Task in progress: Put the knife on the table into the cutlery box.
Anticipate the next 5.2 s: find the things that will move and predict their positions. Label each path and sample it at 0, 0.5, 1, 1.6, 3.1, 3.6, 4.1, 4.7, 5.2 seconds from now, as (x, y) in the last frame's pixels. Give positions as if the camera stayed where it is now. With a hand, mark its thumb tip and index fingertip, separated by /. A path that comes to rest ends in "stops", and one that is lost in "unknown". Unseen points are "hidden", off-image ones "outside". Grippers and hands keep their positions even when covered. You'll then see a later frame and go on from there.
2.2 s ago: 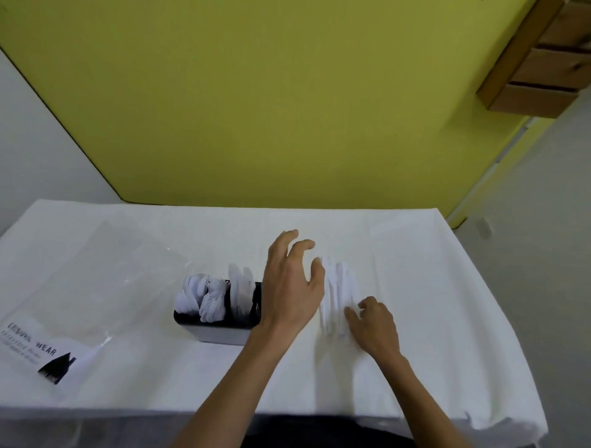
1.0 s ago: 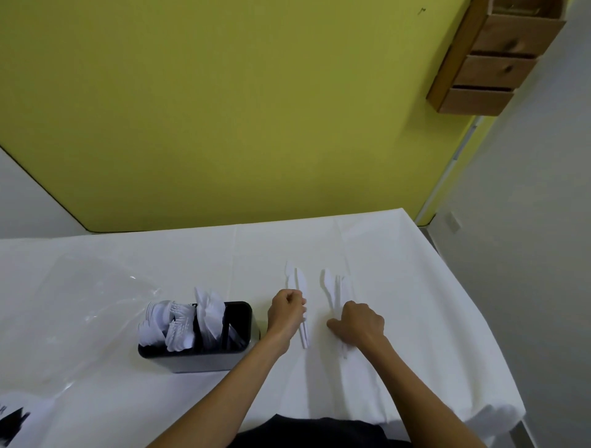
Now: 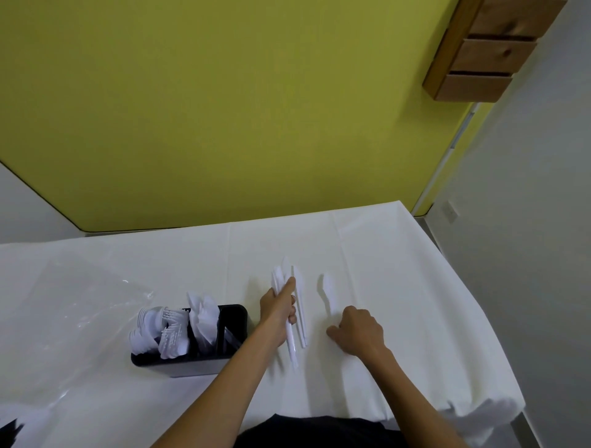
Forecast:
bunch of white plastic knives: (285, 315) (300, 312) (299, 265) (237, 280) (198, 302) (196, 336) stops
bunch of white plastic knives: (299, 307) (299, 307) (299, 307) (299, 307) (299, 307) (299, 307) (299, 307) (299, 307) (284, 309)
left hand: (294, 281)/(292, 293) (325, 274)/(307, 283) (290, 230)/(297, 246) (248, 243)/(255, 276) (215, 276)/(202, 294) (210, 305)/(199, 285) (213, 313)/(203, 283) (299, 303)/(296, 284) (269, 290)/(274, 292)
right hand: (336, 328)/(348, 329) (330, 318)/(335, 320) (344, 288)/(328, 294) (291, 307)/(277, 290) (245, 320)/(237, 302) (244, 320)/(235, 300) (242, 319)/(233, 299) (334, 316)/(337, 314) (312, 301)/(311, 309)

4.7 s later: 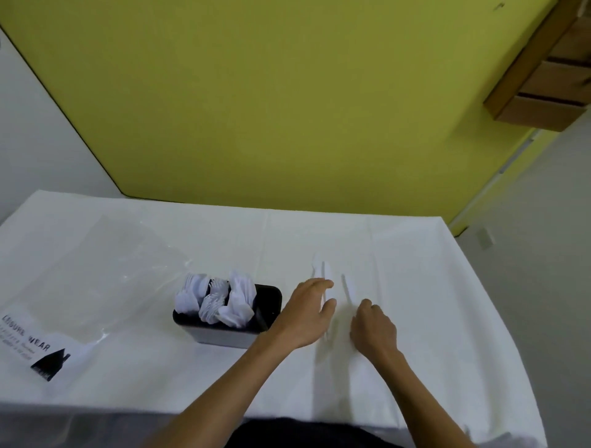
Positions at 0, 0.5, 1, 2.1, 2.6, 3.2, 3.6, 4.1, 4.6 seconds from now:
bunch of white plastic knives: (328, 294) (321, 299) (325, 308) (318, 323) (315, 321) (324, 293) (232, 313) (189, 301) (213, 302)
left hand: (333, 297)/(331, 279) (301, 279)/(304, 283) (304, 290)/(298, 292) (296, 287)/(304, 294) (309, 268)/(302, 282) (319, 239)/(328, 258) (270, 238)/(267, 276) (251, 227)/(236, 266) (257, 267)/(258, 287)
right hand: (360, 318)/(363, 316) (341, 299)/(339, 306) (340, 317)/(345, 318) (334, 302)/(342, 320) (345, 329)/(354, 336) (357, 307)/(339, 306) (298, 315)/(289, 298) (277, 307)/(266, 287) (276, 322)/(270, 283)

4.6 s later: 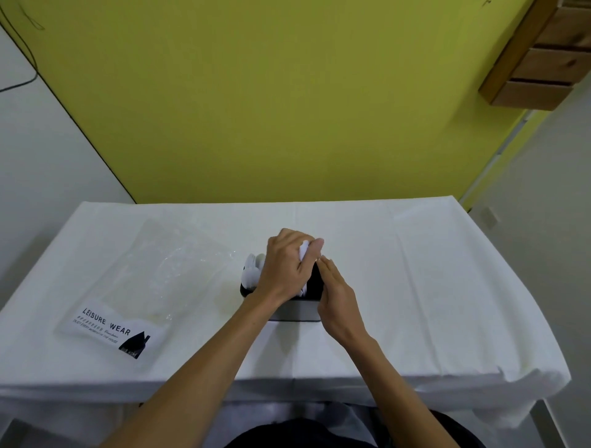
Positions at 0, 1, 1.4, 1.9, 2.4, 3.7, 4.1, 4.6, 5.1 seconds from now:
left hand: (317, 239)/(316, 258) (303, 243)/(304, 244) (307, 265)/(311, 235) (315, 248)/(320, 239) (306, 239)/(308, 221) (306, 249)/(307, 250) (308, 253)/(305, 252) (302, 253)/(297, 258) (303, 255)/(306, 255)
right hand: (328, 291)/(318, 258) (329, 287)/(323, 259) (327, 284)/(323, 259) (323, 279)/(320, 257) stops

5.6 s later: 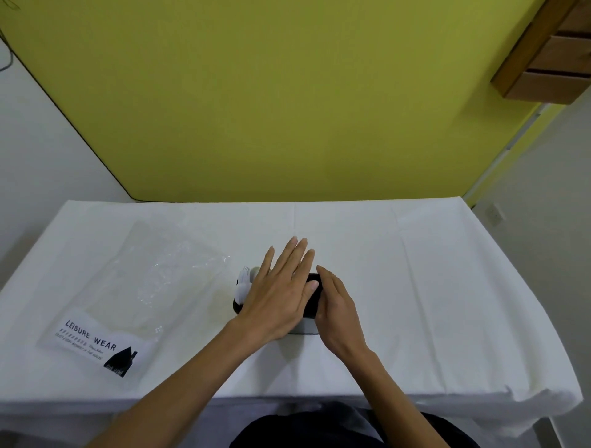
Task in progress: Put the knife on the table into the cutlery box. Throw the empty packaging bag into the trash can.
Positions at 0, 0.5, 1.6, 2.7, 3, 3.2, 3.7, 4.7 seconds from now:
clear plastic packaging bag: (135, 297) (135, 297) (105, 289) (451, 281) outside outside outside outside
left hand: (312, 277)/(307, 252) (267, 231)/(262, 213) (90, 267)/(95, 255) (397, 163)/(395, 152) (539, 314)/(508, 277) (565, 424)/(540, 357) outside (465, 440)/(481, 424)
right hand: (323, 292)/(321, 267) (315, 252)/(309, 232) (171, 275)/(163, 253) (476, 321)/(497, 288) outside outside outside outside/(512, 437)

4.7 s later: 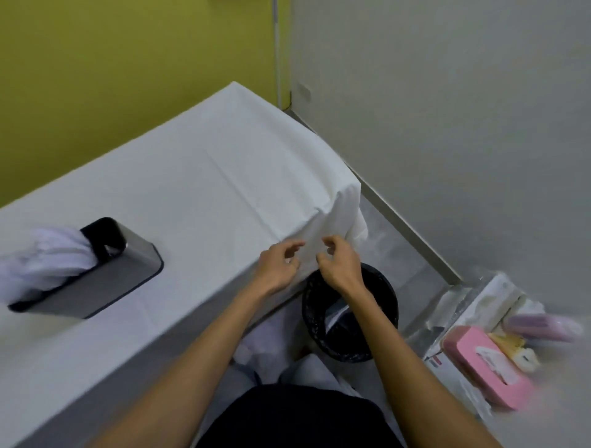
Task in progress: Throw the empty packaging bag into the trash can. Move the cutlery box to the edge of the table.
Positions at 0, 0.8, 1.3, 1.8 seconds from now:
black and silver cutlery box: (90, 272) (90, 272) (82, 279) (60, 258)
left hand: (296, 262)/(304, 245) (16, 243)/(17, 218) (47, 293)/(2, 250) (26, 282)/outside
right hand: (320, 253)/(326, 238) (107, 260)/(99, 216) (84, 286)/(88, 242) (65, 265)/(58, 218)

